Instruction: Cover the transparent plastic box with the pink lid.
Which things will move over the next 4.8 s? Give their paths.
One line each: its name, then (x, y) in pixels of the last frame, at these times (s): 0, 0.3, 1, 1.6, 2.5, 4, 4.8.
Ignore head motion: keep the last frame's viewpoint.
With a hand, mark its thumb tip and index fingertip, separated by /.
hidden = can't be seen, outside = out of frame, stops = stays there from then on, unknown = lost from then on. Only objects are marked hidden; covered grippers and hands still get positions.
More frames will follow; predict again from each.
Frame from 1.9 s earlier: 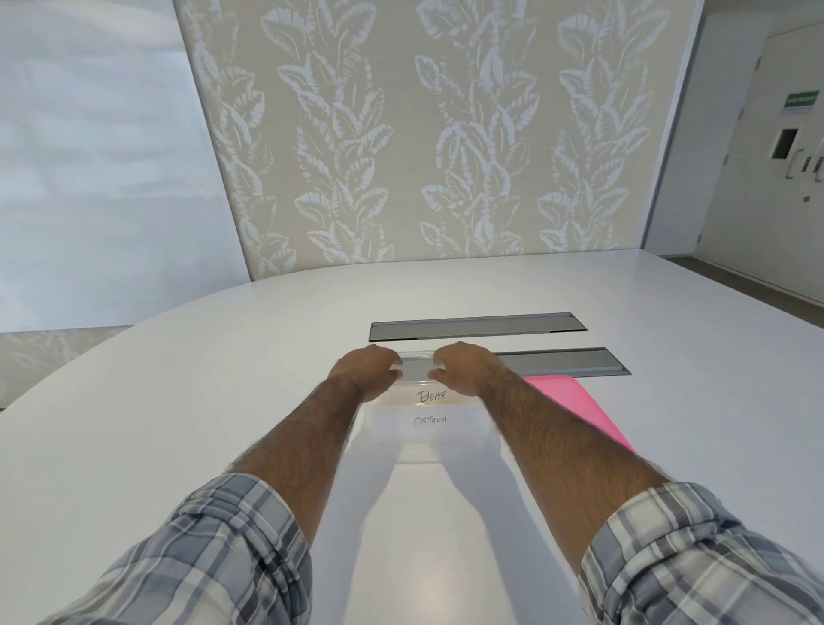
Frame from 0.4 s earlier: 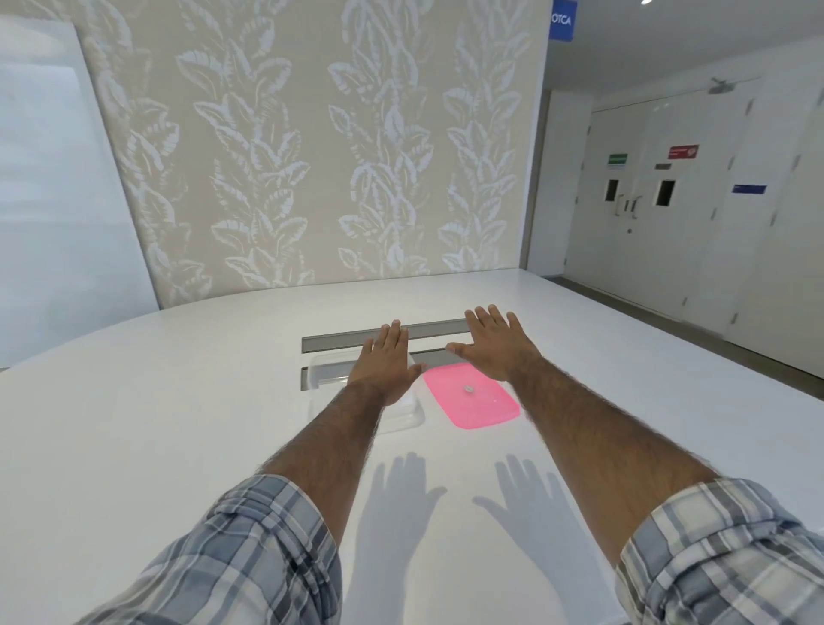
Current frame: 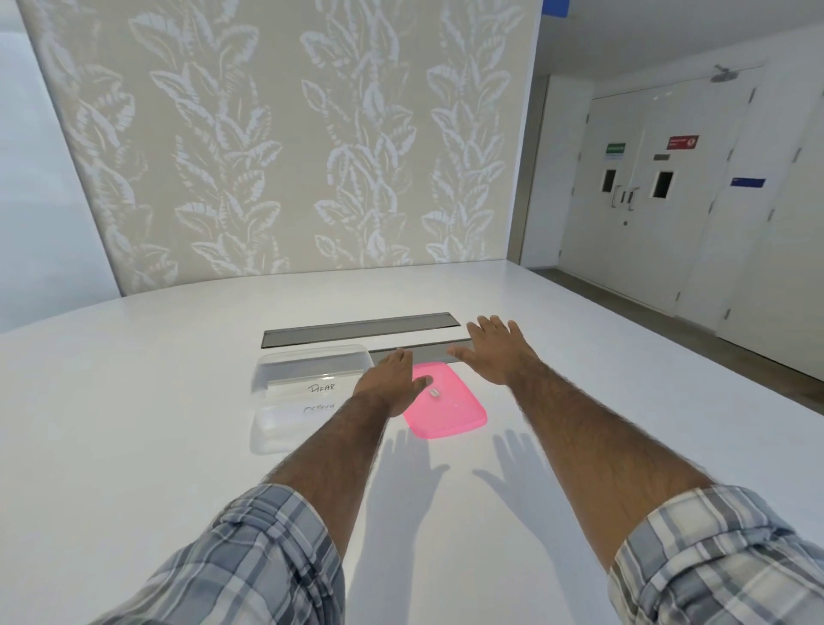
pink plastic lid: (439, 398) (439, 398) (435, 397) (452, 376) (369, 336) (315, 360) (319, 368)
left hand: (428, 378)/(406, 356) (434, 400)/(408, 381) (436, 415)/(407, 396) (431, 401)/(421, 364) (322, 315)/(308, 311) (246, 343)/(238, 362) (260, 354)/(248, 372)
right hand: (453, 350)/(472, 328) (456, 370)/(481, 374) (445, 403)/(466, 405) (456, 386)/(481, 389) (417, 338)/(405, 330) (350, 338)/(366, 344) (356, 342)/(370, 345)

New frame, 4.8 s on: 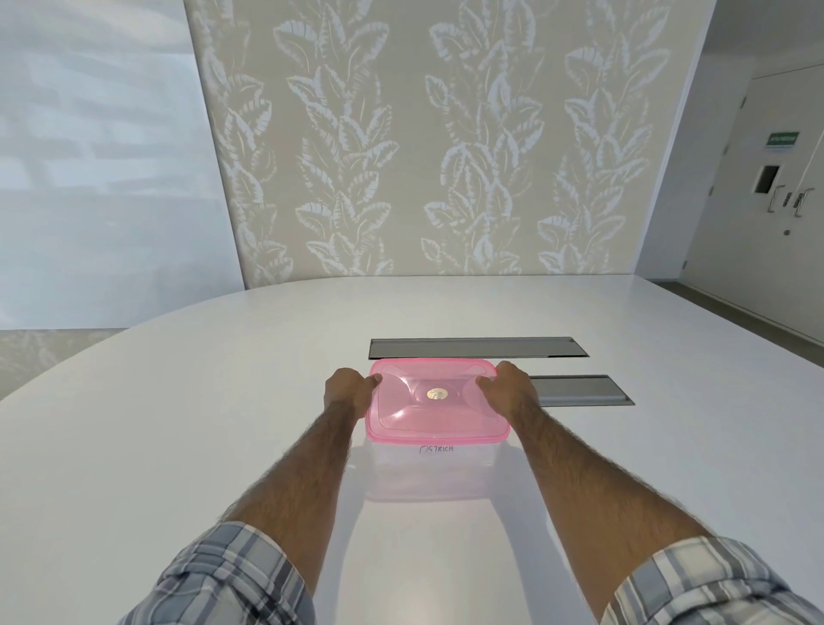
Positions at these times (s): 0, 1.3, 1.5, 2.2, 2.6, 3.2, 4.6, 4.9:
left hand: (378, 377)/(365, 397) (366, 382)/(366, 394) (366, 384)/(363, 396) (393, 366)/(386, 378) (390, 360)/(384, 374) (389, 361)/(383, 374) (439, 383)/(405, 372) (439, 383)/(406, 371)
right hand: (483, 376)/(497, 380) (480, 375)/(496, 384) (481, 377)/(495, 386) (493, 374)/(492, 377) (482, 361)/(488, 370) (480, 359)/(489, 369) (514, 393)/(512, 416) (508, 387)/(510, 413)

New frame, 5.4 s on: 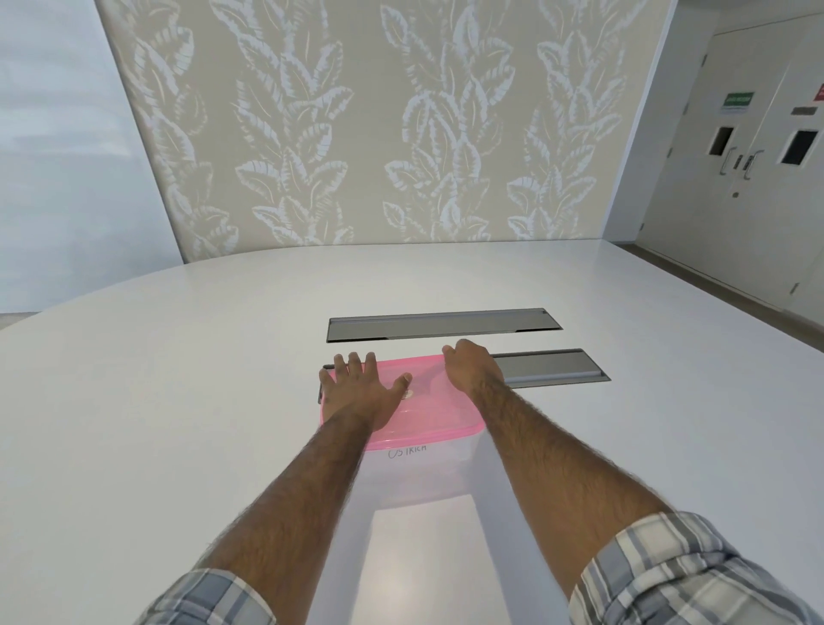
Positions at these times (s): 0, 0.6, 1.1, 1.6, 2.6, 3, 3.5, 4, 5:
left hand: (404, 374)/(368, 353) (404, 373)/(368, 345) (406, 373)/(367, 345) (405, 373)/(367, 346) (377, 354)/(345, 342) (387, 361)/(355, 342) (388, 360)/(354, 341) (386, 365)/(355, 344) (386, 386)/(358, 359)
right hand: (451, 346)/(457, 358) (436, 341)/(440, 355) (443, 347)/(445, 351) (444, 344)/(445, 352) (448, 354)/(442, 363) (444, 347)/(442, 355) (438, 342)/(446, 351) (433, 334)/(444, 350) (408, 383)/(424, 357)

